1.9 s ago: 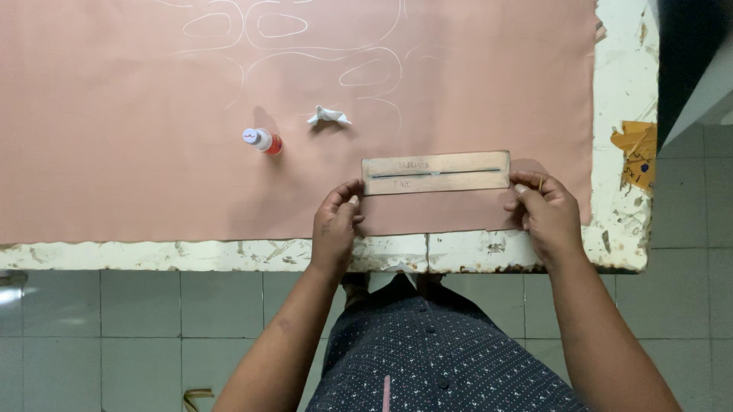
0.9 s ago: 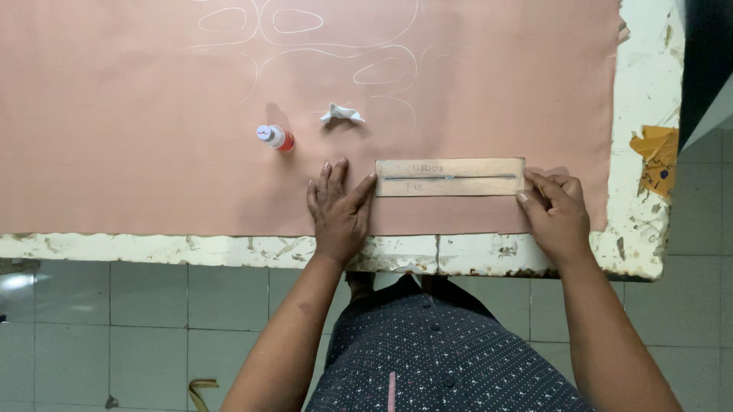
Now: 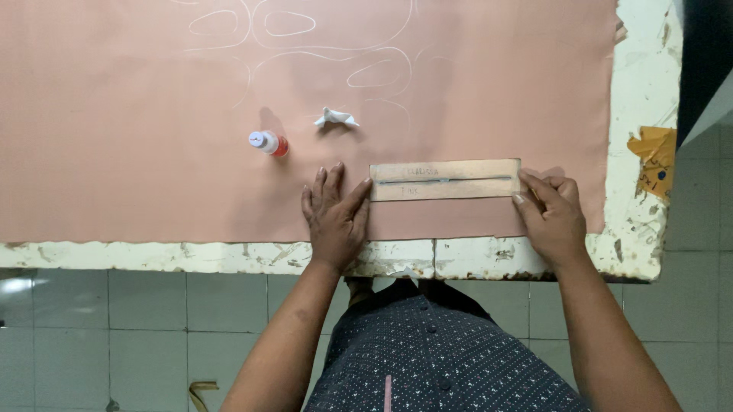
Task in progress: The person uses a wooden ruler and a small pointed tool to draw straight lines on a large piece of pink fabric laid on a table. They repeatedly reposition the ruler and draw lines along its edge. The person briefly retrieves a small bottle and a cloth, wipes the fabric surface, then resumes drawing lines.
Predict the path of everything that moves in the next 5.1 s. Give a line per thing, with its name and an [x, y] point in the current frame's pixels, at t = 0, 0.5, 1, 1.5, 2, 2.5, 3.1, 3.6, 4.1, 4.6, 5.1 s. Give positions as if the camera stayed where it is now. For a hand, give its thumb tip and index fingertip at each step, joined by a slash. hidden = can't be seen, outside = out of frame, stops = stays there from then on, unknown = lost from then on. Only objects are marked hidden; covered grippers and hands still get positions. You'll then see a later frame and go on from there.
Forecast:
flat wooden ruler with a central slot: [444, 180] [442, 192] [442, 199] [441, 200] [441, 199] [441, 200] [442, 190] [443, 187] [443, 184] [442, 179] [440, 178]
left hand: [367, 203]/[369, 183] [370, 215]/[366, 193] [368, 219]/[365, 199] [368, 220]/[364, 200] [368, 219]/[364, 199] [367, 221]/[363, 201] [368, 213]/[363, 194] [367, 209]/[365, 190] [366, 206]/[363, 188] [364, 200]/[361, 183] [359, 198]/[358, 182]
right hand: [515, 198]/[521, 175] [514, 217]/[518, 190] [514, 225]/[518, 200] [512, 229]/[517, 202] [511, 228]/[517, 200] [510, 230]/[516, 201] [513, 214]/[515, 192] [515, 201]/[518, 189] [515, 199]/[516, 185] [513, 194]/[515, 182] [511, 195]/[512, 183]

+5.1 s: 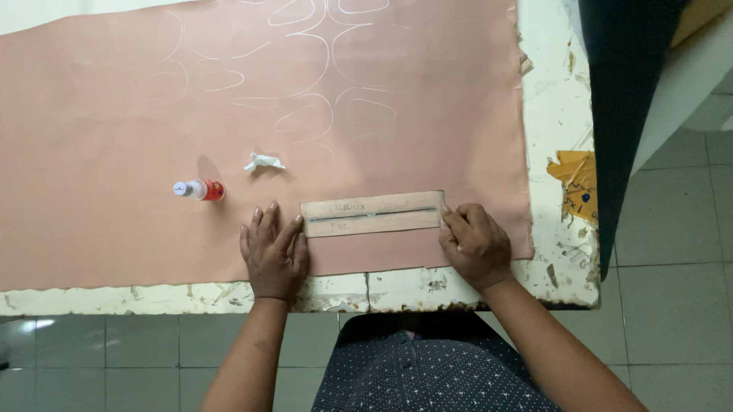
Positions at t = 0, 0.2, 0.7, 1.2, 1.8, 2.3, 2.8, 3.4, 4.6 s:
flat wooden ruler with a central slot: [372, 214] [371, 214] [374, 214] [375, 215] [375, 215] [376, 218] [402, 230] [441, 215] [440, 220]
left hand: [301, 236]/[300, 220] [301, 236]/[300, 220] [302, 236]/[301, 219] [305, 237]/[304, 219] [308, 244]/[308, 224] [313, 250]/[312, 227] [345, 256]/[335, 222] [365, 254]/[367, 223] [365, 255]/[366, 224]
right hand: [446, 227]/[445, 215] [448, 227]/[446, 214] [450, 226]/[447, 212] [474, 256]/[473, 243] [485, 274]/[484, 254] [487, 272]/[487, 254] [485, 269]/[489, 250] [494, 232]/[525, 213] [509, 243]/[525, 226]

